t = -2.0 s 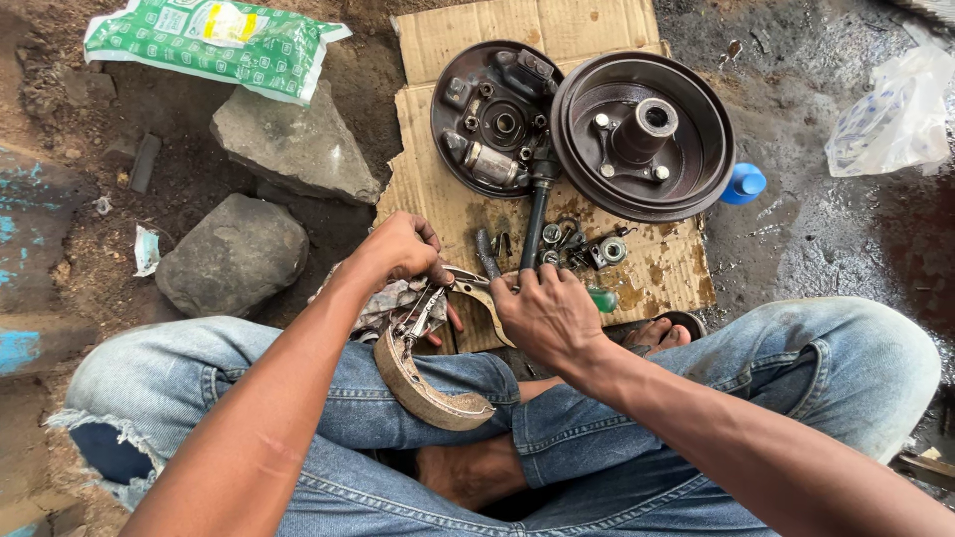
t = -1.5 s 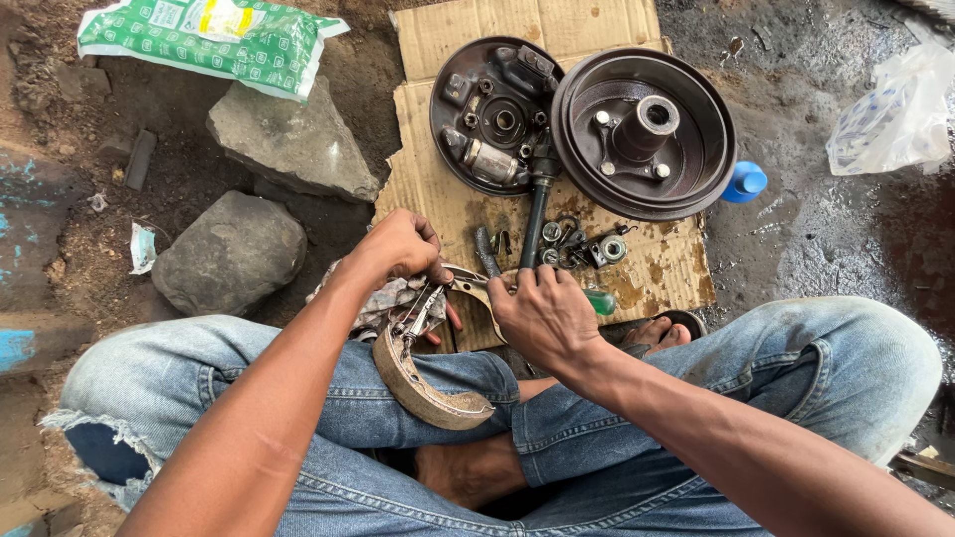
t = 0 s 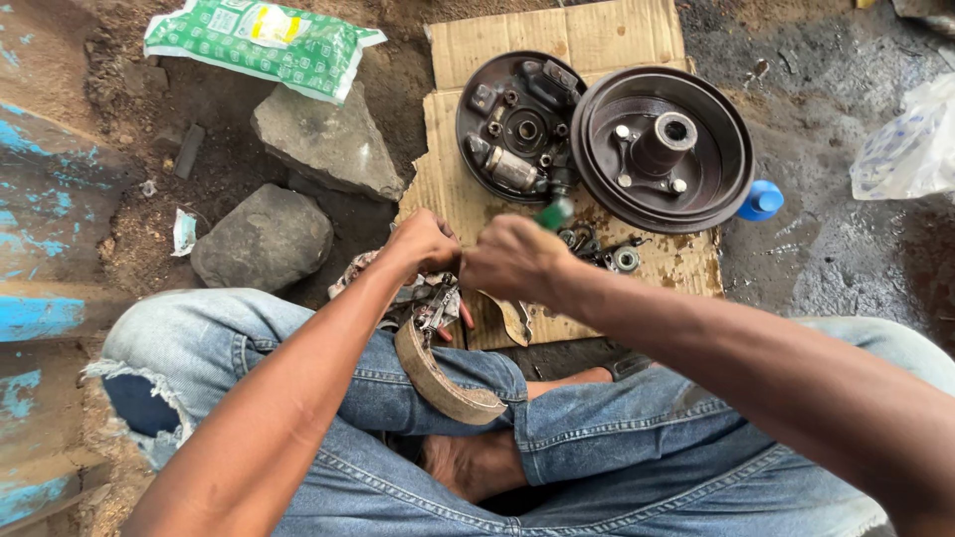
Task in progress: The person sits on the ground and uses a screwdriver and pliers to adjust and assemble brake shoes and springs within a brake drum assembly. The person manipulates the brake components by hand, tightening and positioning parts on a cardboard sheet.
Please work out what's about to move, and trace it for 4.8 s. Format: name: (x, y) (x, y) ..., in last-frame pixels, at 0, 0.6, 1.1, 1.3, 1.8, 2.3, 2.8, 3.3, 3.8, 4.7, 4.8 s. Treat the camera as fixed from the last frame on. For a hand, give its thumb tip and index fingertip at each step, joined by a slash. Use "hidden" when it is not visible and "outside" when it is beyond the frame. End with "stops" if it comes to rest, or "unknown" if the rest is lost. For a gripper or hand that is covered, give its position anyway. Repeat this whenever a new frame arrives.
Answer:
green-handled screwdriver: (519, 242) (601, 234) (530, 283) (514, 280) (516, 285) (516, 281) (529, 261) (521, 262) (559, 254) (548, 292) (549, 294)
left hand: (446, 254)/(447, 251) (472, 284)/(459, 261) (471, 282)/(461, 258) (470, 282)/(468, 258) (467, 309)/(452, 277) (469, 303)/(474, 256) (479, 298)/(482, 254) (491, 303)/(492, 264) (480, 290)/(482, 255) stops
right hand: (495, 263)/(515, 268) (562, 239)/(557, 246) (490, 299)/(501, 284) (475, 301)/(486, 289) (485, 299)/(486, 289) (485, 294)/(488, 270) (494, 292)/(499, 258) (475, 298)/(497, 278) (516, 259)/(525, 237) (516, 287)/(525, 294) (513, 287)/(520, 291)

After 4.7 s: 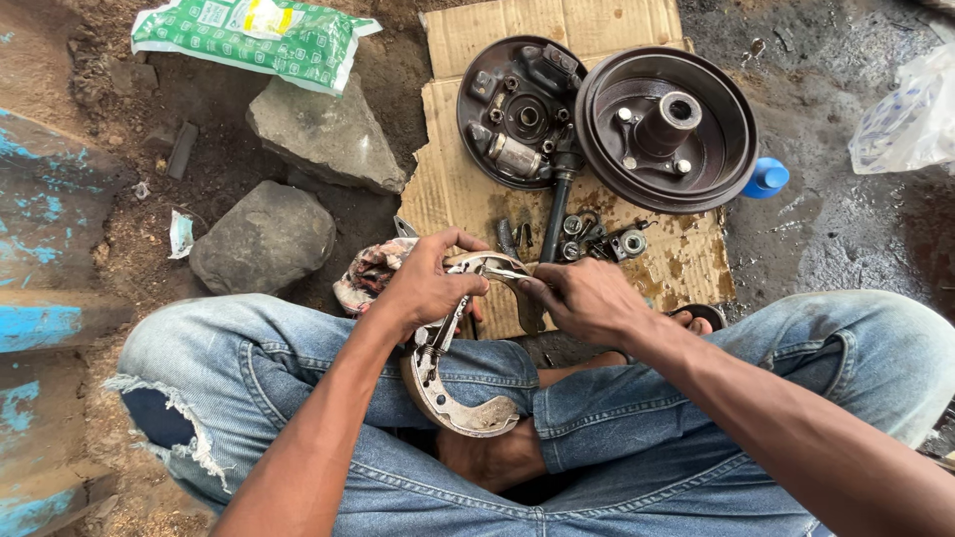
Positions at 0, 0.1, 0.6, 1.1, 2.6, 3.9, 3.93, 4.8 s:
brake shoe assembly: (452, 334) (452, 336) (451, 338) (449, 341) (451, 334) (464, 318) (464, 319) (487, 244)
green-handled screwdriver: (555, 286) (556, 289) (538, 305) (531, 297) (577, 271) (594, 232) (596, 225) (549, 211)
left hand: (484, 286)/(483, 258) (483, 281)/(483, 256) (474, 285)/(471, 264) (476, 278)/(473, 261) (474, 280)/(473, 267) (474, 237)/(478, 251) (475, 236)/(481, 250) (461, 144)/(482, 187)
right hand: (522, 283)/(531, 290) (519, 283)/(525, 287) (504, 284)/(514, 304) (497, 288)/(509, 297) (511, 274)/(547, 286) (554, 238)/(564, 244) (558, 232)/(564, 235) (540, 193)/(524, 215)

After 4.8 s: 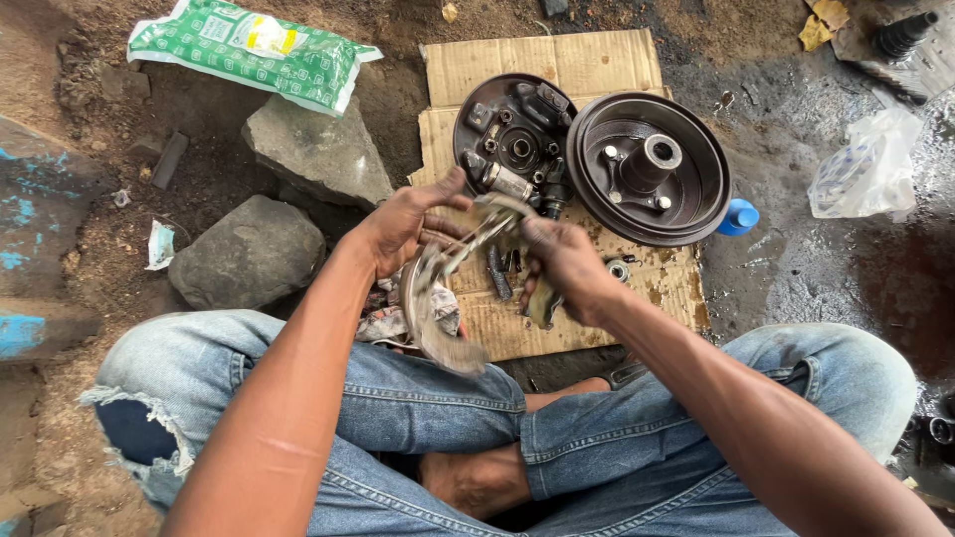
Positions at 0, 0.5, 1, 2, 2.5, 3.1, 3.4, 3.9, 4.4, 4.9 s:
brake shoe assembly: (477, 268) (496, 227) (490, 220) (492, 220) (487, 218) (485, 212) (486, 210) (495, 215) (496, 218) (503, 219)
green-handled screwdriver: (533, 227) (500, 216) stops
left hand: (458, 172)/(474, 213) (451, 191)/(452, 214) (430, 177)/(442, 198) (428, 176)/(453, 206) (464, 208)/(450, 209) (461, 201)/(451, 192) (460, 201)/(449, 192) (474, 208)/(465, 197) (473, 204)/(460, 203) (488, 217)/(477, 213)
right hand: (530, 222)/(514, 242) (558, 190)/(548, 212) (543, 205)/(534, 209) (540, 211)/(533, 217) (536, 214)/(531, 220) (536, 210)/(528, 213) (539, 208)/(529, 211) (539, 189)/(538, 185) (553, 191)/(550, 203) (553, 190)/(548, 189)

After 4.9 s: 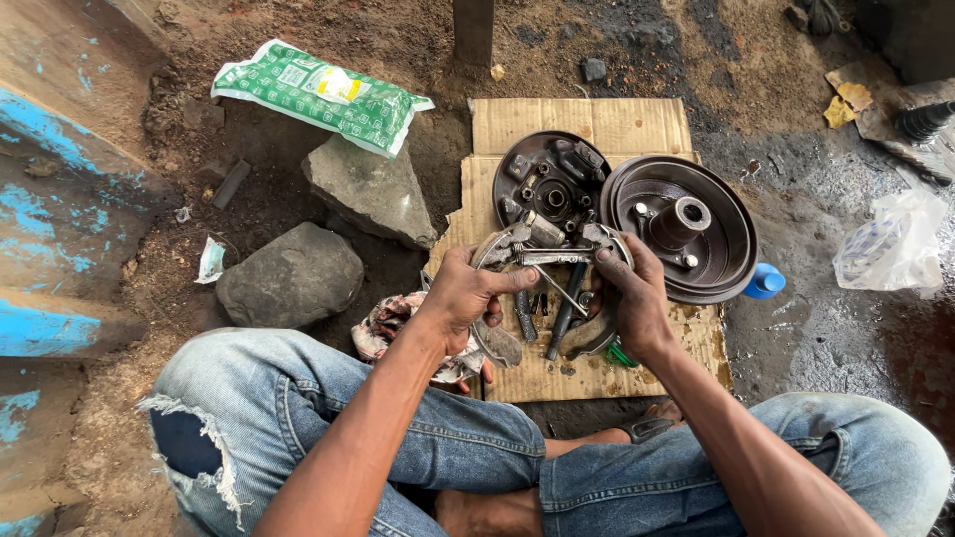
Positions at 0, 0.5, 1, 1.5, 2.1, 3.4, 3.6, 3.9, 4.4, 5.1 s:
brake shoe assembly: (548, 276) (548, 275) (539, 271) (538, 270) (525, 269) (468, 237) (471, 237) (476, 241) (495, 249) (508, 248)
small metal spring: hidden hidden hidden hidden hidden hidden hidden hidden (603, 310) (522, 302)
left hand: (535, 275)/(522, 269) (531, 270)/(519, 269) (516, 262)/(500, 259) (513, 261)/(498, 256) (505, 258)/(492, 252) (454, 230)/(437, 229) (455, 230)/(440, 227) (460, 233)/(447, 229) (472, 241)/(456, 242) (483, 238)/(469, 240)
right hand: (600, 251)/(593, 248) (600, 253)/(593, 243) (597, 264)/(581, 232) (588, 274)/(578, 235) (583, 285)/(567, 240) (667, 339)/(670, 348) (665, 336)/(667, 339) (651, 324)/(656, 329) (605, 311)/(603, 311) (520, 327)/(524, 322)

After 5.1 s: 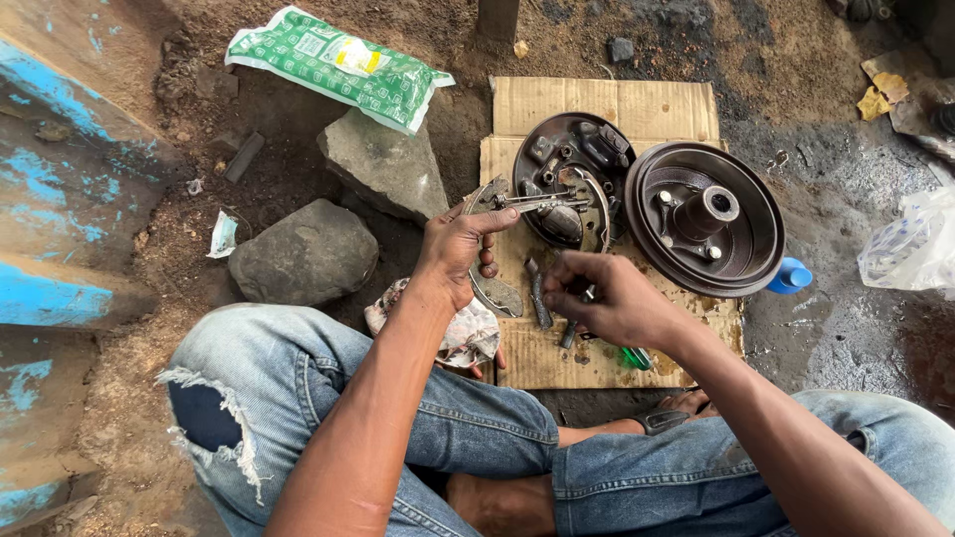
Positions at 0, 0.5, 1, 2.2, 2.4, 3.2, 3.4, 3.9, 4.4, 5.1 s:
brake shoe assembly: (537, 227) (537, 224) (539, 220) (558, 229) (559, 231) (543, 217) (553, 219) (546, 215) (532, 231) (522, 244)
small metal spring: (549, 280) (543, 259) (540, 272) (528, 296) (524, 299) (530, 292) (529, 296) (533, 289) (528, 299) (524, 302)
left hand: (513, 216)/(498, 218) (513, 213)/(497, 219) (513, 212)/(499, 217) (531, 216)/(518, 221) (532, 220)/(520, 221) (514, 205)/(507, 215) (519, 211)/(511, 213) (511, 204)/(507, 209) (504, 208)/(496, 218) (474, 212)/(476, 220)
right hand: (547, 305)/(551, 300) (553, 288)/(550, 281) (550, 286)/(545, 269) (533, 314)/(540, 313) (530, 312)/(537, 305) (539, 304)/(544, 308) (541, 307)/(539, 306) (563, 299)/(541, 300) (607, 245)/(605, 234) (571, 261)/(562, 258)

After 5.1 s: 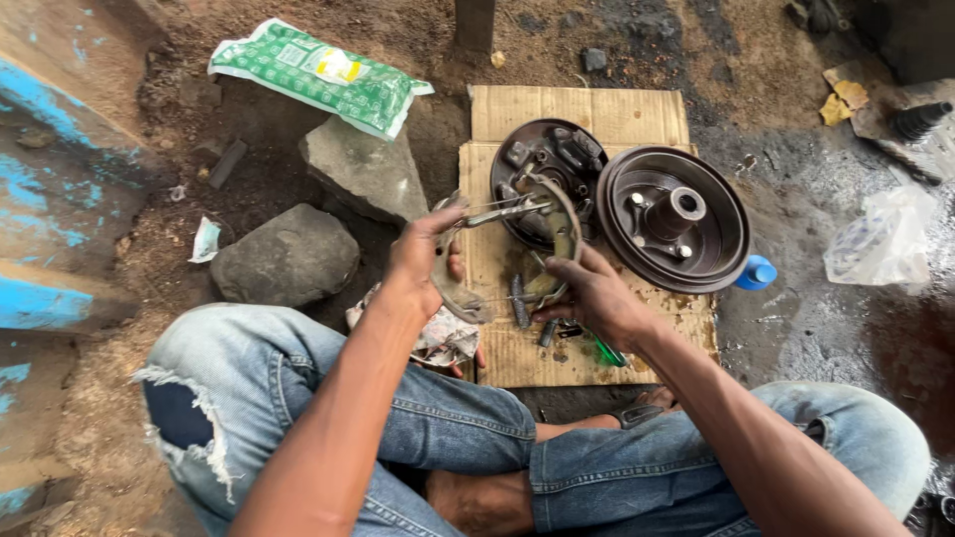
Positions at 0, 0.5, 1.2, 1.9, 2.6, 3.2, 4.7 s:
brake shoe assembly: (507, 242) (480, 283) (473, 290) (468, 286) (469, 293) (466, 300) (504, 263)
red-handled pliers: (467, 359) (467, 359) (481, 351) (483, 342) (486, 345) (497, 349) (465, 363)
left hand: (460, 210)/(462, 218) (470, 297)/(400, 248) (463, 357)/(466, 352) (478, 350)/(483, 343) (480, 341)/(478, 329) (481, 351)/(487, 350) (501, 264)/(477, 242)
right hand: (556, 258)/(547, 255) (522, 307)/(514, 288) (524, 298)/(516, 284) (517, 298)/(508, 294) (516, 307)/(504, 295) (518, 310)/(509, 316) (561, 265)/(538, 243)

